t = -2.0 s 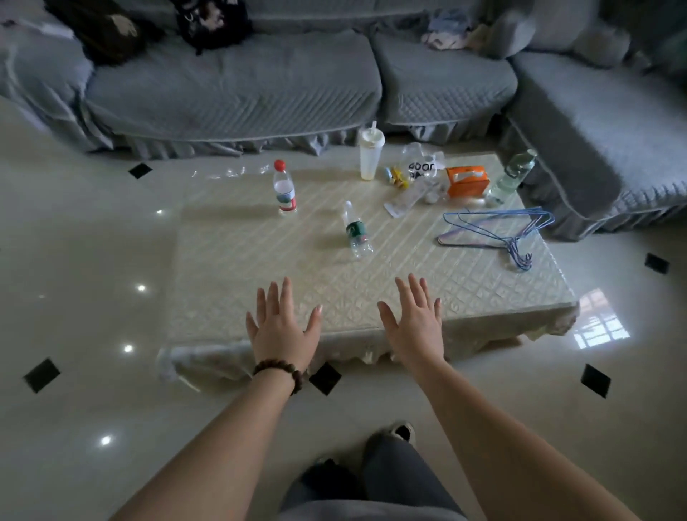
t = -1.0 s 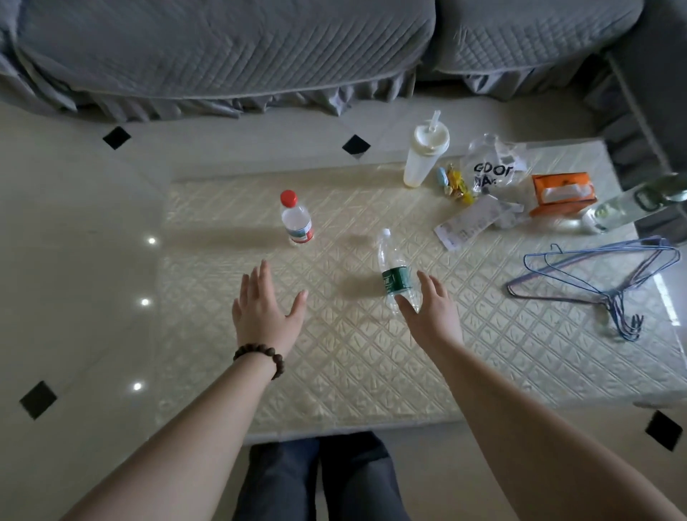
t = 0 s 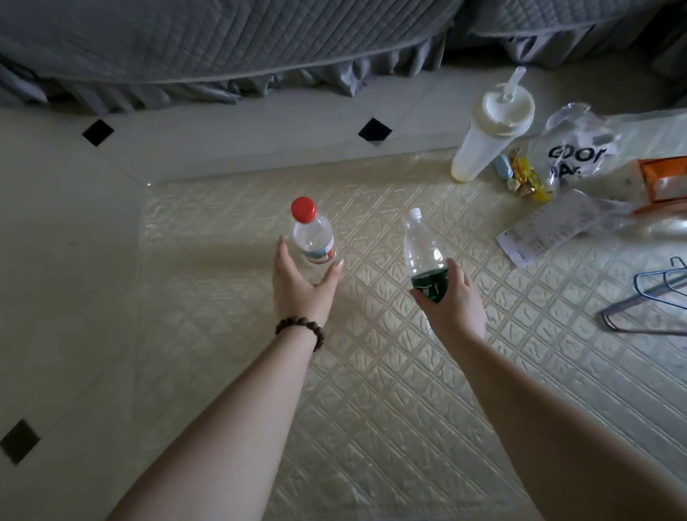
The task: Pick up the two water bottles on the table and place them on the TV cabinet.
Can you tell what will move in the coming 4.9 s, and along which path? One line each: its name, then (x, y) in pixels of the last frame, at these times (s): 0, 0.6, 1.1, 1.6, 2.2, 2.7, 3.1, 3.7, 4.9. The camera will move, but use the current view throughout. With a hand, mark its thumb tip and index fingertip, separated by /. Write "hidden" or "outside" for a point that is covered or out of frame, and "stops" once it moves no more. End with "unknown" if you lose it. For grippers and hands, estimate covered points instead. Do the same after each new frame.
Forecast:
red-capped clear water bottle: (313, 234) (327, 223) (410, 257) outside hidden hidden hidden hidden outside
green-label clear water bottle: (427, 269) (430, 248) outside outside hidden hidden hidden hidden outside
left hand: (340, 261)/(281, 238) (358, 222)/(319, 200) (508, 276)/(405, 193) unknown
right hand: (412, 288)/(450, 257) (412, 271)/(454, 237) (657, 361)/outside unknown

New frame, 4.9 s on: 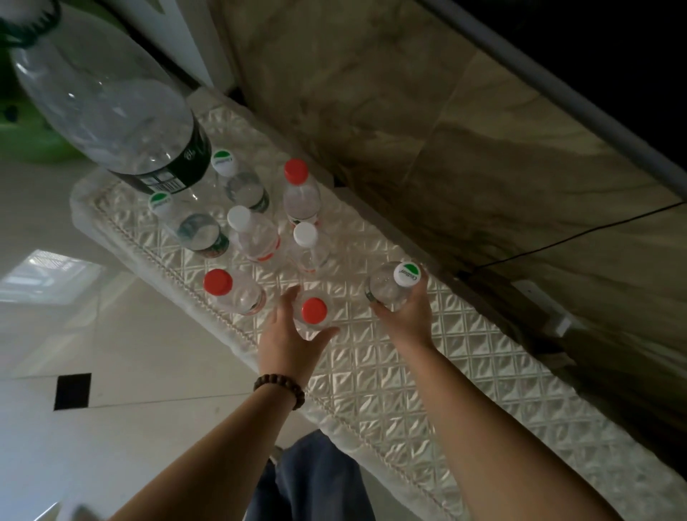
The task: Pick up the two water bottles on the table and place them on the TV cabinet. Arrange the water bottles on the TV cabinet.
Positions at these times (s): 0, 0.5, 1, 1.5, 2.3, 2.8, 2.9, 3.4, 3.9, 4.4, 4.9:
small bottle with green-and-white cap: (191, 227) (191, 227) (191, 227) (191, 227) (152, 196) (164, 182) (165, 181) (158, 181) stops
small bottle with green-and-white cap: (242, 185) (242, 185) (242, 185) (242, 185) (189, 149) (199, 156) stops
white-capped red-label bottle: (255, 236) (255, 236) (255, 236) (255, 236) (255, 236) (255, 236) (255, 236) (255, 236) (250, 226) (193, 224) (196, 211)
red-capped clear water bottle: (301, 196) (301, 196) (301, 196) (301, 196) (301, 196) (301, 196) (301, 196) (301, 196) (294, 201) (292, 197) (232, 191)
left hand: (339, 327)/(298, 286) (314, 350)/(252, 290) (99, 281)/(23, 228) (154, 212)/(108, 181) (166, 192)/(131, 178) (178, 178)/(149, 168) (178, 177)/(149, 168) (158, 197)/(141, 181) (256, 224)/(235, 203) (190, 211)/(171, 199) (194, 196)/(176, 179)
right hand: (370, 301)/(410, 265) (379, 305)/(439, 237) (242, 249)/(277, 148) (200, 158)/(199, 120) (183, 135)/(190, 114) (195, 148)/(197, 124) (193, 150)/(193, 127) (223, 146)/(227, 116) (287, 194)/(295, 151) (279, 182)/(285, 168) (217, 179)/(225, 166)

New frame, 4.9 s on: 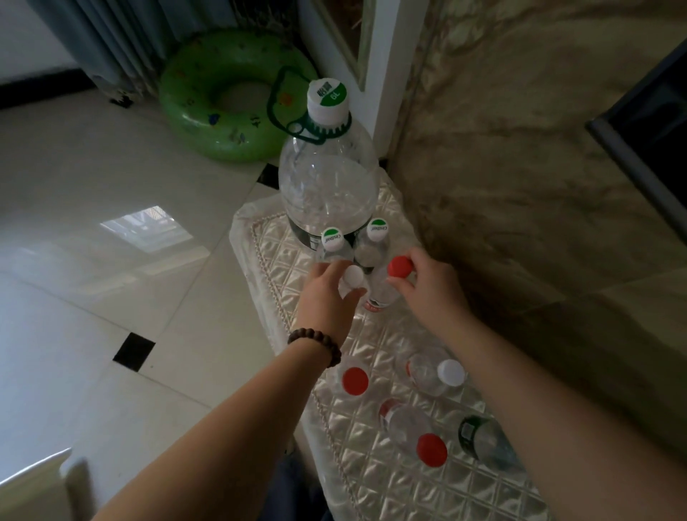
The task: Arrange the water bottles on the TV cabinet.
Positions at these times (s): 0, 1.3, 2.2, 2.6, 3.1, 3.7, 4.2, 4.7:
red-capped clear water bottle: (408, 426) (408, 426) (408, 426) (408, 426) (399, 417) (376, 373) (376, 376) (379, 371)
green-label clear water bottle: (489, 444) (489, 444) (489, 444) (489, 444) (493, 427) (417, 363) (421, 358) (421, 355)
red-capped clear water bottle: (351, 378) (352, 373) (361, 333) stops
white-capped red-label bottle: (432, 371) (430, 371) (407, 318) stops
left hand: (362, 286)/(353, 262) (371, 396)/(350, 357) (377, 352)/(348, 317) (428, 475)/(400, 394) (433, 440)/(402, 396) (416, 390)/(361, 353) (392, 400)/(365, 356) (398, 393)/(364, 354)
right hand: (387, 278)/(400, 270) (435, 377)/(446, 358) (400, 327)/(418, 298) (515, 433)/(547, 385) (506, 447)/(528, 422) (410, 384)/(429, 343) (418, 378)/(425, 334) (414, 373)/(426, 329)

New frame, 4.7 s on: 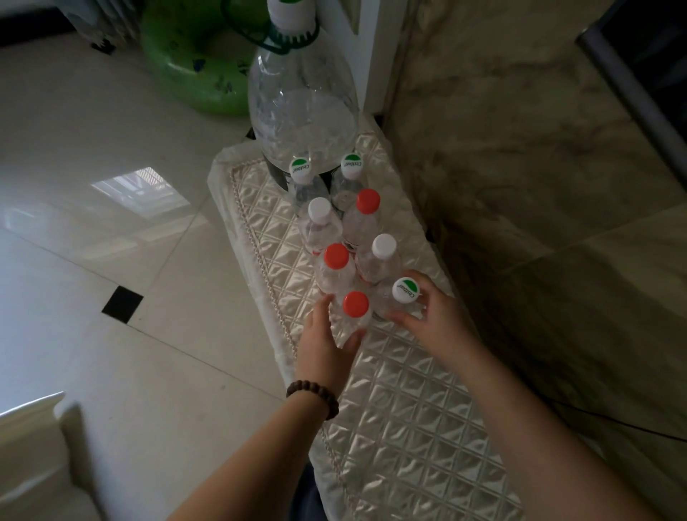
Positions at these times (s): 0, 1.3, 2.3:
left hand: (366, 331)/(335, 294) (326, 280)/(316, 261) (325, 245)/(314, 233)
right hand: (382, 310)/(399, 270) (399, 232)/(369, 255) (380, 248)/(383, 220)

